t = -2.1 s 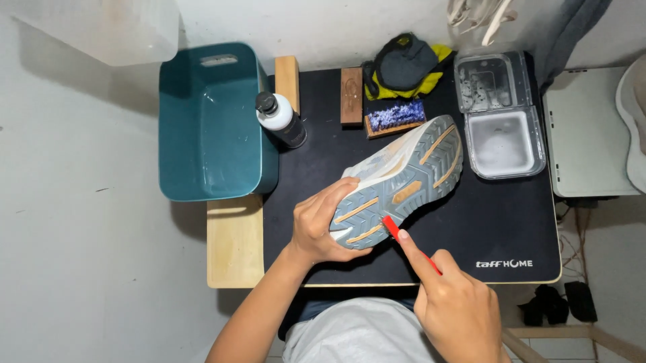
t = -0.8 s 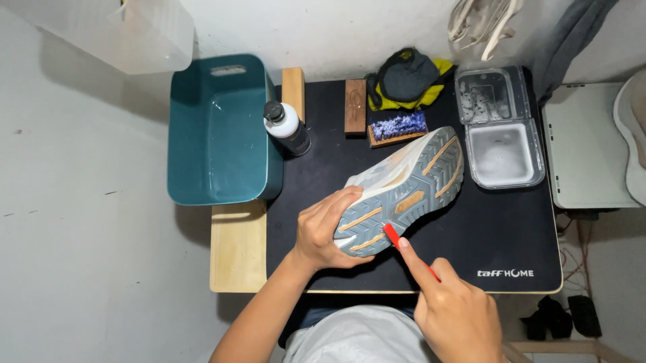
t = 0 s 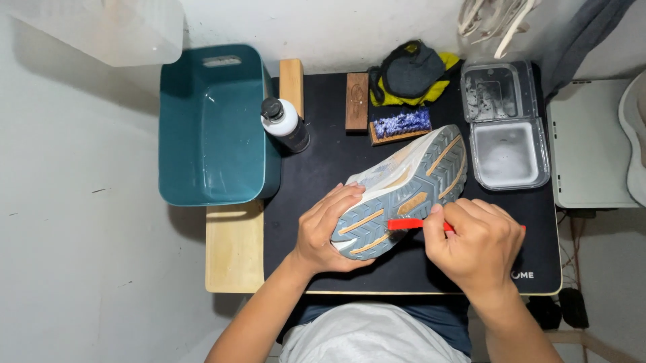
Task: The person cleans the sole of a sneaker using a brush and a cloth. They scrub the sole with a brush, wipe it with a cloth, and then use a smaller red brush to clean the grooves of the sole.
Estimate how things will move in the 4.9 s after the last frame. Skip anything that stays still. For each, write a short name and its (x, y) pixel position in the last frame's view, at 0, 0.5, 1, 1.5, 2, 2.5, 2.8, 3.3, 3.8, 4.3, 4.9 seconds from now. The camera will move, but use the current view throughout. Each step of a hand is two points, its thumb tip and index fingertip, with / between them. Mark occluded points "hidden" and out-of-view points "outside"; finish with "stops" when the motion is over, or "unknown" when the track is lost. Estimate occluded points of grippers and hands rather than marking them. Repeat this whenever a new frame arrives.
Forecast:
small red brush: (452, 227) (411, 217) (425, 192) (421, 195) (390, 211) (448, 177) (431, 190) (436, 186) (411, 202) (454, 183) (438, 195)
right hand: (440, 202)/(455, 240) (386, 202)/(406, 228) (401, 179)/(423, 204) (395, 182)/(418, 206) (360, 201)/(385, 223) (426, 162)/(447, 189) (405, 177)/(428, 202) (414, 170)/(435, 199) (382, 188)/(404, 215) (436, 165)/(454, 195) (413, 181)/(432, 208)

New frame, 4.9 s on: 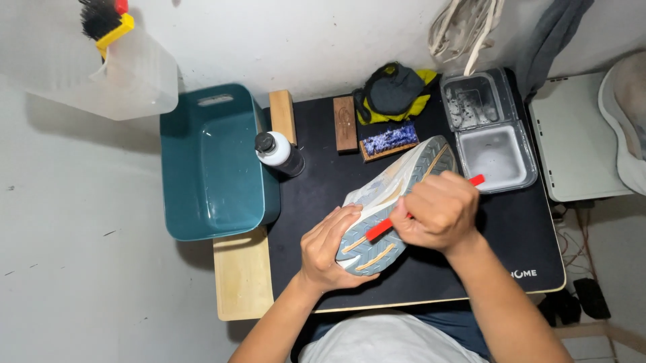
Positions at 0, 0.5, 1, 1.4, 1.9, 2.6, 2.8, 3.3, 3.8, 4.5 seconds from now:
small red brush: (424, 208) (433, 201) (430, 207) (442, 194) (421, 214) (422, 214) (440, 201) (429, 211) (422, 213) (424, 215)
right hand: (399, 197)/(421, 220) (410, 187)/(430, 213) (404, 195)/(427, 219) (420, 183)/(440, 207) (396, 202)/(415, 227) (399, 204)/(415, 226) (420, 188)/(436, 213) (404, 198)/(423, 224) (399, 199)/(417, 223) (402, 199)/(418, 225)

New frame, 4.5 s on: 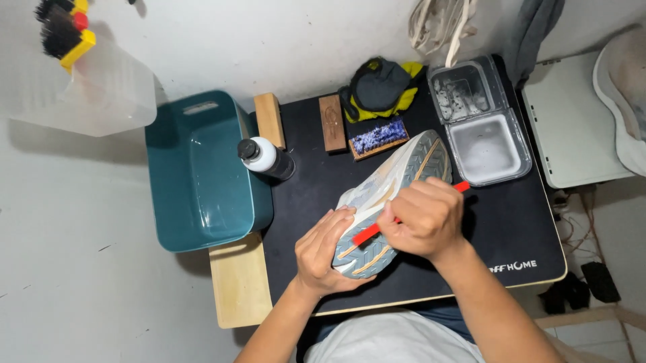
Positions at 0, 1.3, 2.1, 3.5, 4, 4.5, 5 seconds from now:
white sneaker with gray and orange sole: (390, 202) (394, 201) (400, 207) (399, 208) (399, 211) (399, 205) (401, 202)
small red brush: (411, 214) (421, 263) (410, 260) (421, 270) (435, 285) (459, 282) (421, 250)
left hand: (385, 270)/(352, 220) (382, 268)/(349, 216) (376, 279)/(363, 233) (387, 275)/(358, 228) (385, 278)/(358, 226) (384, 271)/(351, 220) (386, 271)/(355, 221)
right hand: (387, 199)/(406, 225) (433, 275)/(396, 236) (422, 268)/(383, 234) (435, 283)/(400, 243) (446, 303)/(408, 257) (458, 278)/(441, 257) (437, 257)/(396, 225)

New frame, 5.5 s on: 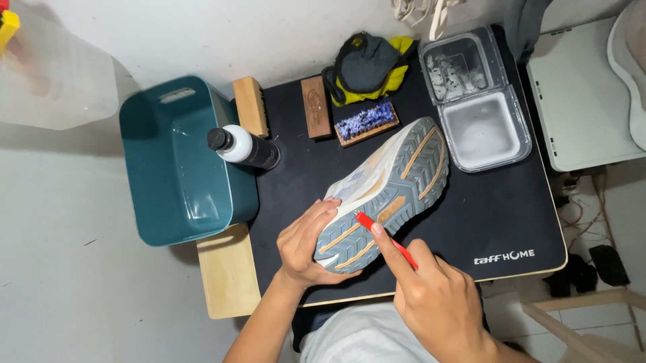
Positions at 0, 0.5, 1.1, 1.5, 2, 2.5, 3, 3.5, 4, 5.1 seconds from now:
small red brush: (406, 255) (387, 241) (392, 250) (400, 248) (423, 256) (383, 239) (384, 234) (400, 249) (412, 255) (409, 245)
left hand: (367, 269)/(334, 212) (361, 271)/(330, 214) (358, 271)/(330, 217) (359, 276)/(328, 216) (363, 268)/(330, 215) (356, 274)/(334, 220) (356, 267)/(338, 223) (356, 264)/(335, 213) (362, 268)/(332, 214) (362, 273)/(333, 216)
right hand: (420, 270)/(378, 227) (408, 247)/(357, 217) (407, 250)/(363, 228) (423, 252)/(368, 225) (443, 273)/(392, 232) (404, 240)/(351, 217) (409, 235)/(352, 211) (423, 255)/(371, 226) (428, 254)/(380, 231) (430, 244)/(373, 222)

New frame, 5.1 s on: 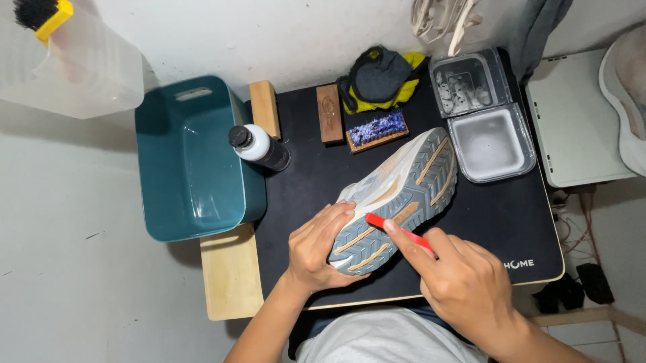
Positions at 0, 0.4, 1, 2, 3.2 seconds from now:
small red brush: (424, 244) (418, 238) (427, 215) (442, 226) (460, 232)
right hand: (443, 244)/(389, 221) (388, 249)/(383, 223) (389, 198)/(418, 228) (418, 201)/(432, 236) (435, 204)/(446, 239)

